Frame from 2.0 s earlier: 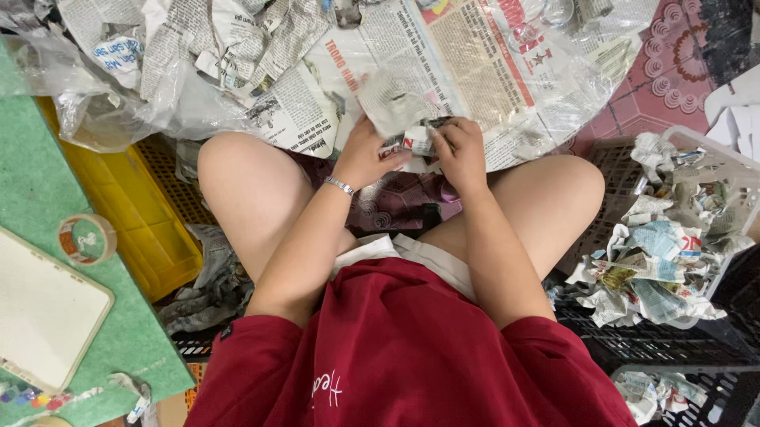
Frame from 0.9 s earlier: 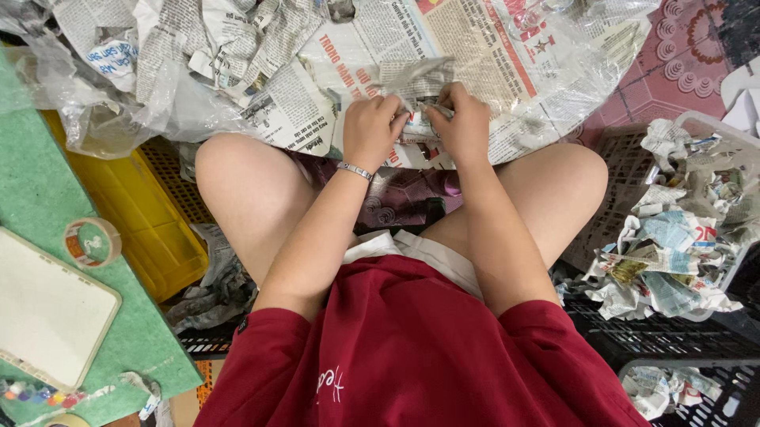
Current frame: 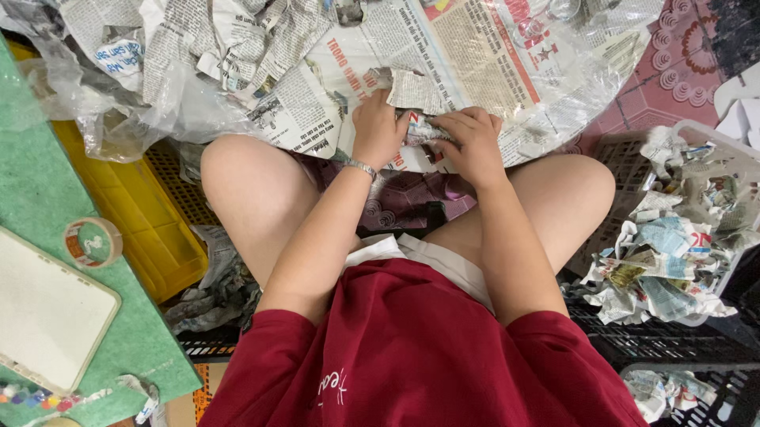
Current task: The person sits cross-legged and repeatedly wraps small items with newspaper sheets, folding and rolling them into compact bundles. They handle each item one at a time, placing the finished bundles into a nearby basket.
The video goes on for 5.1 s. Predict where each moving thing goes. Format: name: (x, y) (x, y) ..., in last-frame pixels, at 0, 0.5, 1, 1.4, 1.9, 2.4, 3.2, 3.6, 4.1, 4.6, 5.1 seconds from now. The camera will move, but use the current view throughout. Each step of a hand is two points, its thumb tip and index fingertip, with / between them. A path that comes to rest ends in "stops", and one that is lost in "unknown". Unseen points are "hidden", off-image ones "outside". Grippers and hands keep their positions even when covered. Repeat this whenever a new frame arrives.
small rolled newspaper bundle: (420, 126) (420, 136) (427, 139) (425, 138) (423, 138) (422, 128) (418, 126) (418, 103) (421, 94) (421, 149) (422, 211)
left hand: (408, 116)/(403, 97) (406, 148)/(412, 123) (406, 136)/(403, 117) (409, 144)/(408, 128) (408, 132)/(401, 131) (409, 150)/(410, 129) (408, 127)/(413, 105) (416, 125)/(410, 78) (409, 114)/(411, 74) (404, 132)/(408, 123) (418, 173)/(422, 169)
right hand: (436, 145)/(435, 122) (431, 140)/(432, 123) (436, 152)/(444, 125) (441, 123)/(444, 114) (427, 158)/(435, 135) (427, 140)/(435, 116) (421, 151)/(433, 112) (421, 126)/(429, 74) (427, 111)/(427, 73) (418, 164)/(432, 146) (419, 205)/(406, 200)

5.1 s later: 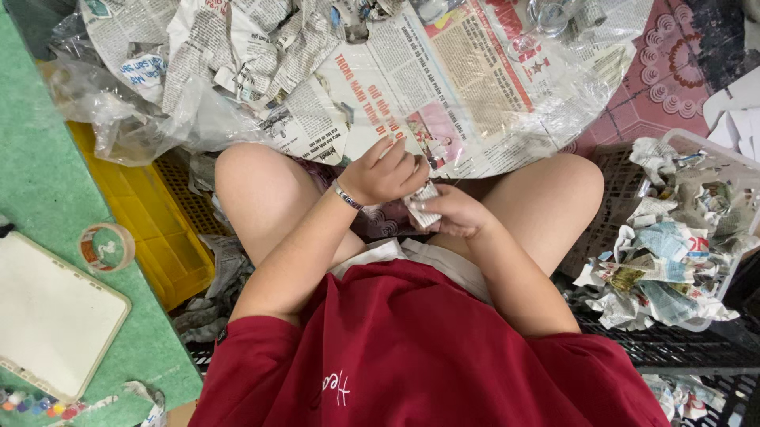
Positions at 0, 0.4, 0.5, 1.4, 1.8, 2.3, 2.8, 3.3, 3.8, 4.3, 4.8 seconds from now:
small rolled newspaper bundle: (422, 204) (425, 200) (418, 174) (419, 213) (425, 224) (428, 228) (431, 177) (413, 158) (420, 188) (426, 180) (439, 216)
left hand: (417, 165)/(421, 161) (412, 176)/(410, 175) (391, 165)/(391, 166) (415, 189)/(410, 191) (425, 193)/(428, 185) (430, 187)/(436, 185) (408, 161)/(412, 153) (393, 163)/(387, 151) (402, 147)/(404, 138) (417, 197)/(414, 183) (412, 260)/(427, 255)
right hand: (419, 201)/(407, 198) (429, 201)/(418, 182) (429, 202)/(448, 147) (414, 227)/(422, 213) (419, 231)/(403, 216) (435, 231)/(430, 244) (491, 177)/(426, 189) (463, 178)/(451, 172) (420, 179)/(413, 176) (442, 194)/(444, 197) (448, 231)/(439, 173)

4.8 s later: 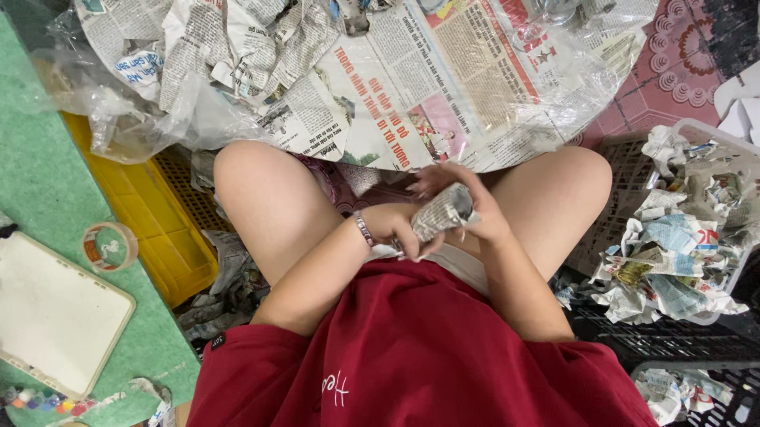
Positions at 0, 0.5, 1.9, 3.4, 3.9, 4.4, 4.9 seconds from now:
small rolled newspaper bundle: (442, 213) (448, 226) (437, 189) (436, 102) (438, 95) (442, 103) (448, 67)
left hand: (414, 259)/(430, 253) (426, 257)/(443, 252) (428, 213)/(440, 169) (420, 107)/(432, 77) (422, 93)/(429, 101) (418, 104)/(433, 121) (427, 80)/(421, 73)
right hand: (451, 230)/(443, 169) (452, 240)/(438, 215) (458, 184)/(444, 147) (445, 67)/(447, 89) (455, 104)/(453, 40) (461, 110)/(450, 64) (446, 82)/(454, 34)

